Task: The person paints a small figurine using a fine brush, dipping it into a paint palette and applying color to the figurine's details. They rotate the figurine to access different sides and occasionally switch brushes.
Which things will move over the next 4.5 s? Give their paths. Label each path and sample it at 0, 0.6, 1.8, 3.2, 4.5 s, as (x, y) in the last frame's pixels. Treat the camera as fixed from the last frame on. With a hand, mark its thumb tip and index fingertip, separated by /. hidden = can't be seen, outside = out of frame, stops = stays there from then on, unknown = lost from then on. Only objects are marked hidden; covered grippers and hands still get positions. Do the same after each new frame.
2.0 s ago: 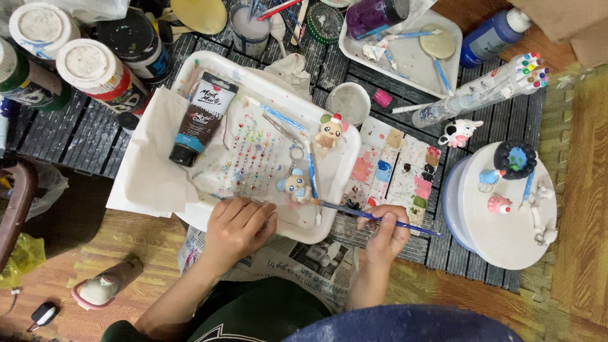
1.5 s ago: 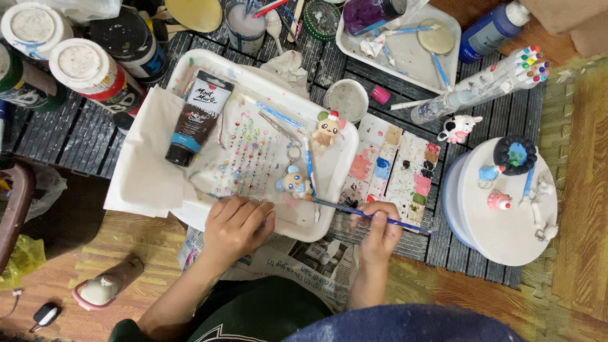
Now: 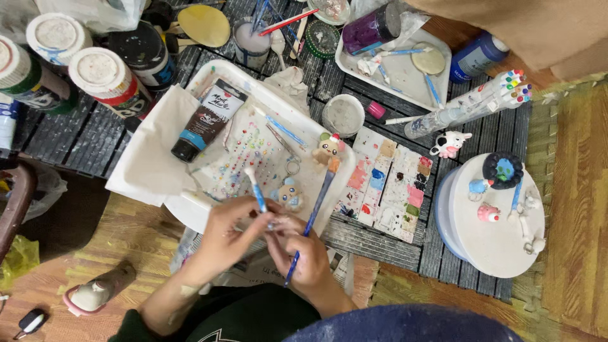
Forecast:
dark blue paintbrush: (312, 220) (427, 263) (397, 222) (335, 250) (351, 222)
light blue sculpting tool: (258, 195) (250, 162) (241, 157) stops
left hand: (270, 217)/(276, 207) (247, 176)/(235, 159) (251, 201)/(252, 190) stops
right hand: (266, 238)/(286, 240) (450, 276)/(426, 262) (391, 219)/(402, 219) (305, 242)/(319, 239) (333, 222)/(344, 219)

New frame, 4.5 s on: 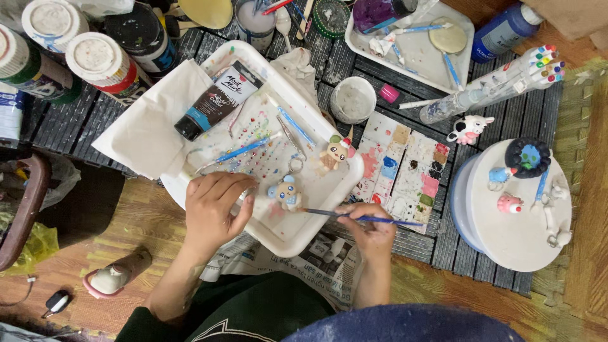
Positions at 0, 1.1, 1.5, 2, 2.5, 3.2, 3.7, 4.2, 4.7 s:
dark blue paintbrush: (359, 218) (364, 245) (361, 249) (348, 256) (326, 259) (325, 258) (353, 263) (328, 253) (359, 244)
right hand: (340, 218)/(352, 214) (353, 232)/(357, 233) (351, 237)/(350, 236) (329, 249)/(333, 242) (306, 251)/(314, 247) (310, 249)/(316, 244) (331, 244)/(331, 241) (303, 236)/(310, 232) (335, 224)/(339, 222)

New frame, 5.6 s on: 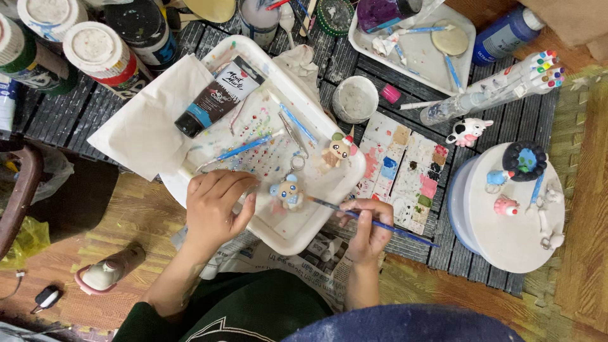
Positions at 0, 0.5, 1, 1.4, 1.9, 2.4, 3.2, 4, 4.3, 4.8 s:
dark blue paintbrush: (372, 222) (367, 218) (372, 228) (366, 241) (361, 244) (343, 235) (349, 226) (350, 228) (357, 220) (362, 196)
left hand: (252, 192)/(252, 182) (253, 191)/(252, 182) (252, 191)/(251, 181) (252, 193)/(252, 182) (254, 208)/(259, 193) (281, 159)/(287, 156) (291, 161)/(291, 157) (281, 154)/(294, 141) stops
right hand: (365, 211)/(362, 205) (354, 206)/(352, 200) (361, 216)/(359, 209) (350, 223)/(345, 218) (368, 228)/(358, 233) (354, 223)/(342, 222) (342, 211)/(334, 209) (344, 214)/(331, 212) (352, 207)/(342, 209) (356, 182)/(341, 184)

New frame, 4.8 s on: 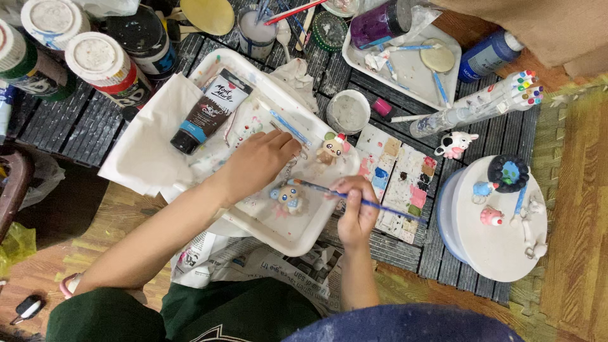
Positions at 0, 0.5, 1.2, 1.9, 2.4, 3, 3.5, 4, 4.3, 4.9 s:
dark blue paintbrush: (359, 200) (345, 167) (347, 175) (394, 188) (396, 194) (363, 218) (379, 209) (371, 210) (362, 206) (372, 212)
blue-eared figurine keychain: (288, 196) (288, 196) (288, 196) (296, 184) (307, 182) (307, 178) (307, 179) (308, 190) (305, 191) (300, 179)
left hand: (279, 160)/(294, 146) (278, 160)/(295, 147) (283, 160)/(294, 152) (296, 168)/(307, 157) (311, 177)/(320, 170) (311, 176)/(319, 169) (311, 177)/(317, 171) (305, 191)/(315, 185) (304, 193)/(313, 187) (290, 193)/(297, 190)
right hand: (353, 187)/(339, 189) (337, 157)/(330, 169) (333, 162)/(328, 172) (408, 174)/(389, 181) (415, 184)/(398, 187) (373, 216)/(362, 207) (397, 207)/(384, 201) (388, 204)/(376, 202) (381, 200)/(368, 198) (387, 205)/(376, 204)

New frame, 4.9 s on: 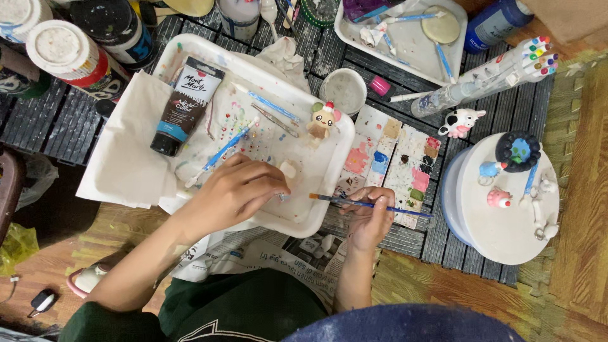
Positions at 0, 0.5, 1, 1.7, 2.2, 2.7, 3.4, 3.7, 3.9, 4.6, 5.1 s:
dark blue paintbrush: (369, 205) (357, 208) (362, 210) (367, 186) (369, 201) (353, 205) (351, 207) (353, 207) (355, 205) (364, 203) (361, 202)
blue-eared figurine keychain: (286, 179) (287, 179) (286, 179) (294, 147) (302, 146) (294, 162) (293, 163) (293, 163) (295, 163) (302, 158) (300, 159)
left hand: (275, 196)/(282, 192) (272, 196)/(279, 192) (271, 196)/(278, 192) (293, 139)/(304, 134) (296, 145)/(306, 137) (303, 150)/(314, 140) (301, 148)/(311, 140) (305, 148)/(313, 139) (304, 147)/(315, 138) (298, 142)/(308, 136) (295, 141)/(305, 134)
right hand: (385, 198)/(373, 197) (360, 200)/(355, 199) (372, 202)/(365, 199) (360, 181)/(364, 180) (365, 194)/(369, 193) (347, 197)/(355, 194) (345, 199)/(351, 198) (346, 199)/(352, 198) (351, 199)/(357, 197) (361, 197)/(364, 193) (357, 192)/(359, 192)

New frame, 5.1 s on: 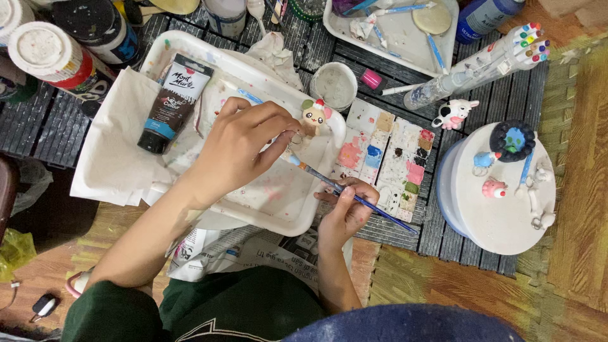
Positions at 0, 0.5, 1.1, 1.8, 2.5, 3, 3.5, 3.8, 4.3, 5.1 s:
dark blue paintbrush: (355, 198) (357, 197) (355, 194) (360, 196) (363, 203) (360, 187) (364, 187) (362, 186) (361, 190) (153, 139)
blue-eared figurine keychain: (290, 156) (292, 155) (289, 156) (287, 160) (278, 175) (277, 167) (280, 174) stops
light blue sculpting tool: hidden hidden hidden (240, 121) (240, 121) (240, 121) (240, 121) (240, 121) (240, 121) (210, 156)
left hand: (285, 138)/(294, 131) (289, 136)/(297, 129) (289, 139)/(296, 132) (285, 155)/(293, 144) (273, 170)/(282, 162) (278, 145)/(283, 134) (253, 154)/(259, 137) (245, 159)/(249, 143) (245, 162)/(243, 157) (197, 182)/(198, 172)
right hand: (351, 188)/(353, 188) (353, 188)/(354, 186) (350, 186)/(351, 184) (361, 190)/(358, 189) (369, 197)/(364, 195) (349, 178)/(357, 174) (348, 176)/(358, 172) (349, 176)/(356, 174) (362, 187)/(367, 186) (239, 136)/(230, 131)

